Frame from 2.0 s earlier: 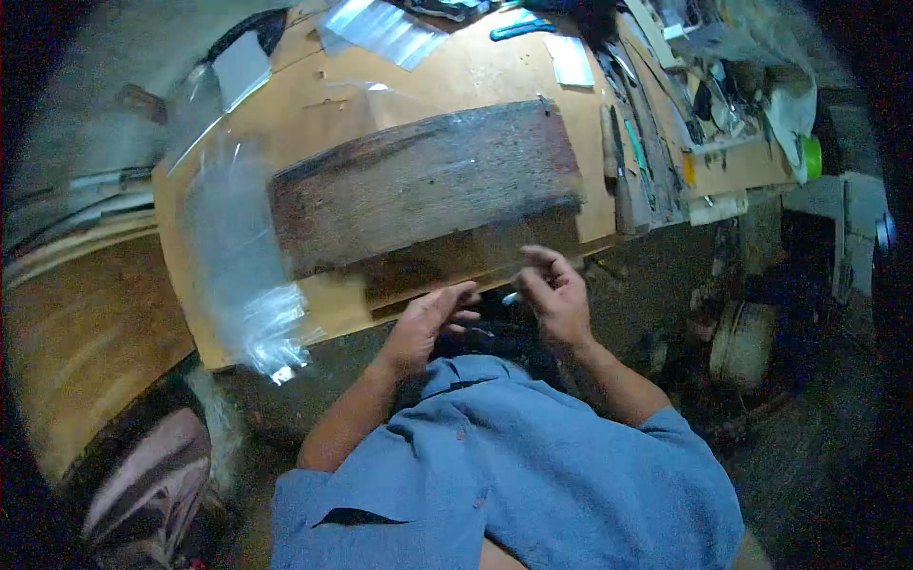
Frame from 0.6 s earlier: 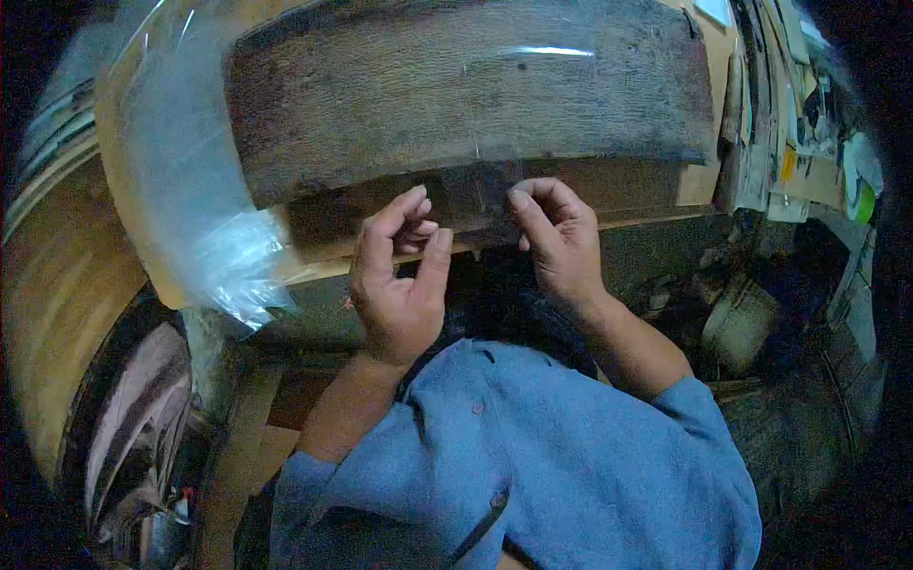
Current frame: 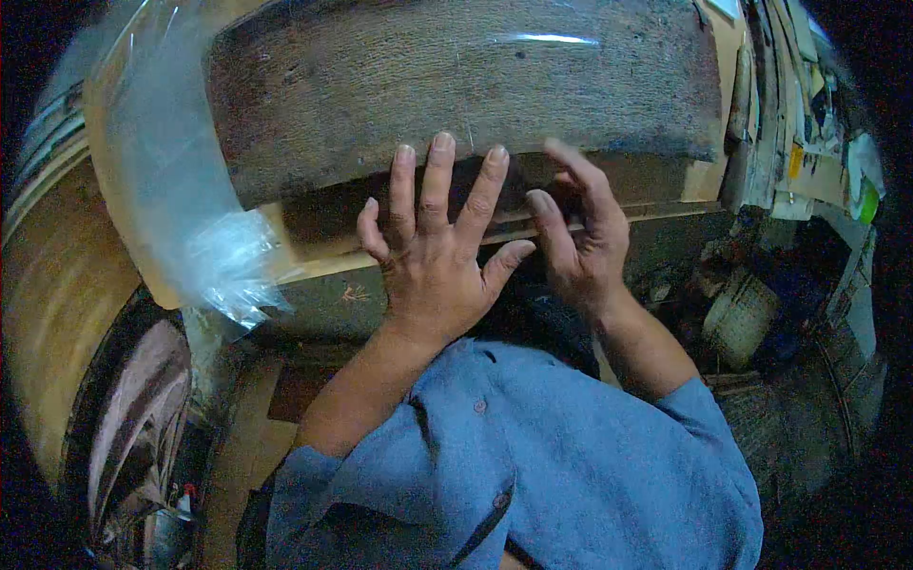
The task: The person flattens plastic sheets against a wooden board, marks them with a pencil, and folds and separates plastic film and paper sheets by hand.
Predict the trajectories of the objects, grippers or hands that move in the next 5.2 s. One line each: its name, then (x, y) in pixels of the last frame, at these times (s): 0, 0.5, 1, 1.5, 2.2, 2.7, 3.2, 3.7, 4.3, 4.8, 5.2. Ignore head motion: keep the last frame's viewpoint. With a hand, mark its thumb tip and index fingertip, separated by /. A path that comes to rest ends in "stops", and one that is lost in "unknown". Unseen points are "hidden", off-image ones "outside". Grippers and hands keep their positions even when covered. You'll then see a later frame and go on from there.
clear plastic sheet: (492, 78) (490, 81) (492, 78) (499, 48) (498, 53) (496, 56) (495, 56) (491, 53) (472, 50) (444, 70) (395, 140)
short dark pencil-like stick: (699, 13) (699, 13) (699, 13) (705, 17) (591, 89) (499, 138) (591, 69) (692, 27) stops
left hand: (526, 242)/(496, 160) (525, 239)/(496, 153) (518, 238)/(497, 153) (516, 235)/(505, 153) (503, 234)/(502, 152) (496, 231)/(488, 158) (513, 239)/(490, 150) (515, 254)/(492, 166) (459, 179)/(461, 184) (443, 259)/(469, 251) (331, 306)/(331, 278)
right hand: (539, 192)/(550, 151) (575, 204)/(566, 121) (564, 204)/(571, 115) (710, 27)/(721, 26) (622, 101)/(618, 84) (531, 161)/(523, 130) (618, 87)/(614, 65) (713, 46)/(716, 40) (600, 237)/(600, 222) (567, 194)/(545, 208) (607, 228)/(544, 269)

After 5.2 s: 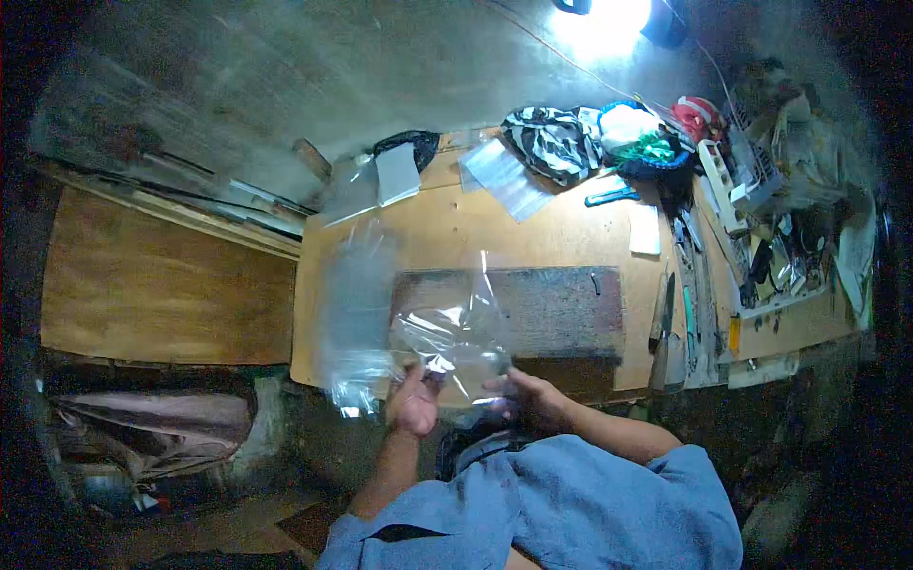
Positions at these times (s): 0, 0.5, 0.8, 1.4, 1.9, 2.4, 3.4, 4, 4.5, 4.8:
clear plastic sheet: (451, 335) (377, 359) (306, 334) (349, 318) (358, 308) (358, 308) hidden hidden hidden hidden
stack of folded plastic sheets: (505, 180) (505, 180) (505, 180) (505, 180) (505, 180) (510, 178) (446, 361) (439, 386) (414, 389) (402, 360)
clear plastic sheet: hidden hidden hidden hidden hidden hidden hidden (451, 303) (456, 292) (477, 293)
left hand: (419, 365)/(422, 360) (326, 397)/(331, 390) (279, 393)/(278, 387) (327, 371)/(323, 367) (317, 388)/(296, 380) (335, 404)/(315, 391) (412, 341)/(423, 325) (420, 392)/(417, 372) (392, 388)/(393, 380) (373, 337)/(377, 335)
right hand: (509, 370)/(488, 386) (435, 295)/(434, 280) (325, 278)/(330, 237) (371, 266)/(384, 231) (504, 205)/(530, 190) (526, 198)/(552, 184) (485, 415)/(479, 391) (463, 386)/(462, 392) (484, 301)/(475, 274) (502, 308)/(500, 298)

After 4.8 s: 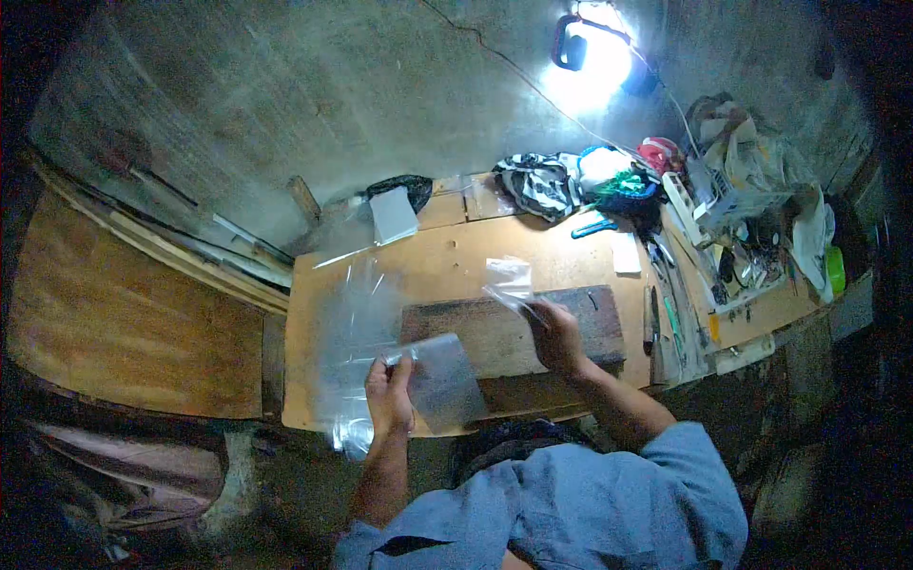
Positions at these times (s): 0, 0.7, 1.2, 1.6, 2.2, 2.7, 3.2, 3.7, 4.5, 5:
stack of folded plastic sheets: (432, 380) (496, 236) stops
clear plastic sheet: (514, 302) (581, 391) (545, 409) (556, 415) (544, 412) (537, 429) (549, 431) (557, 442) (552, 392) (514, 362)
left hand: (408, 356)/(409, 356) (504, 292)/(514, 277) (514, 401)/(514, 399) (524, 406)/(523, 408) (515, 411)/(516, 404) (495, 418)/(495, 414) (532, 445)/(543, 438) (551, 462)/(561, 455) (494, 373)/(518, 365) (453, 332)/(462, 333)
right hand: (530, 317)/(528, 309) (588, 395)/(582, 386) (561, 385)/(553, 384) (570, 379)/(560, 383) (578, 379)/(579, 378) (576, 413)/(565, 390) (559, 420)/(555, 418) (536, 425)/(533, 424) (571, 374)/(565, 374) (575, 369)/(568, 366)

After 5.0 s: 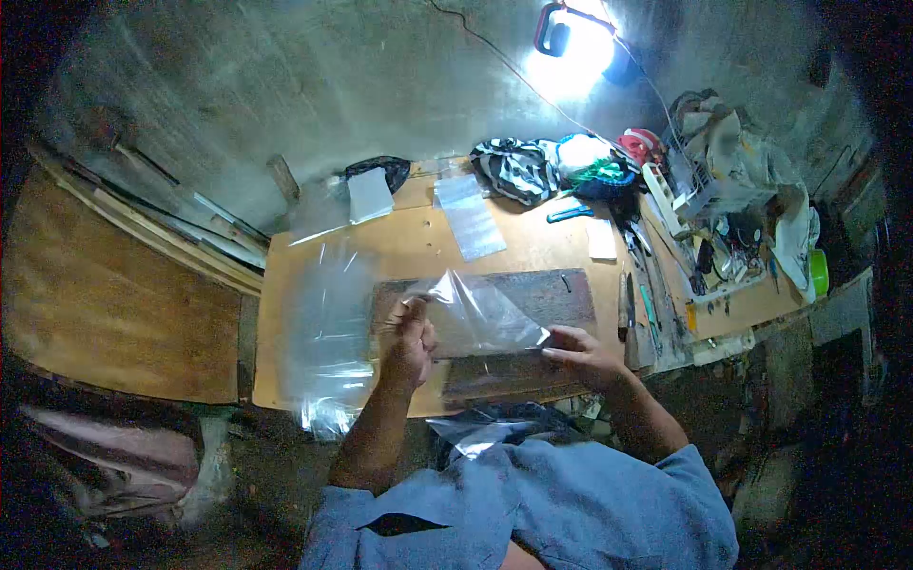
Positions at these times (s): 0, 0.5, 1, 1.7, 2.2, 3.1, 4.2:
clear plastic sheet: (481, 335) (473, 335) (469, 314) (487, 307) stops
left hand: (417, 301)/(427, 303) (419, 304)/(424, 308) (422, 288)/(410, 276) (468, 333)/(457, 295) (465, 343)/(454, 309) (443, 375)/(424, 339) unknown
right hand: (544, 345)/(537, 343) (521, 277)/(520, 281) (505, 231)/(507, 237) (502, 246)/(508, 223) (506, 359)/(507, 326) (577, 299)/(585, 283) (602, 244)/(613, 248)

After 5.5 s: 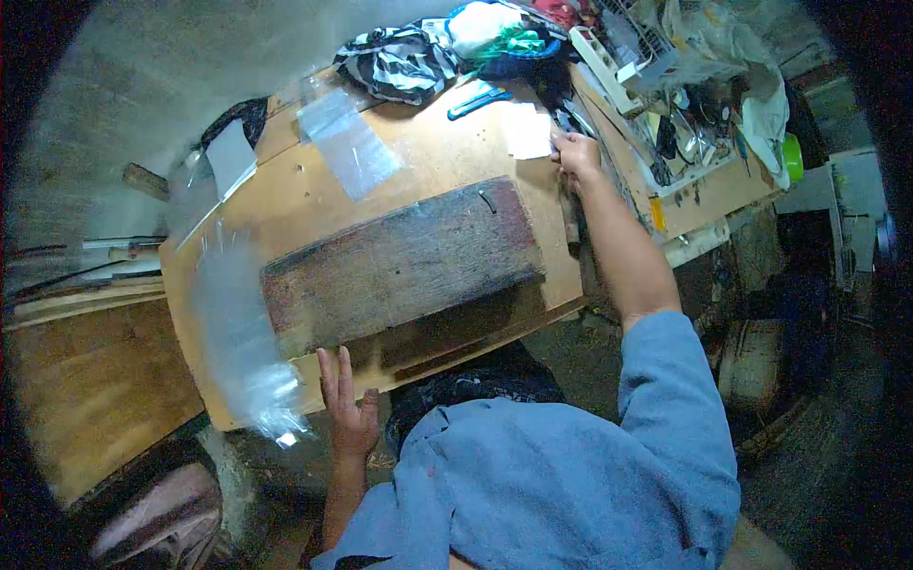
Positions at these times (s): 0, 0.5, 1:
small translucent plastic piece: (531, 135) (556, 201) (566, 221)
left hand: (377, 387)/(342, 348) (386, 387)/(355, 344) (412, 379)/(385, 335)
right hand: (549, 135)/(551, 141) (576, 202)/(579, 205) (596, 214)/(596, 217)

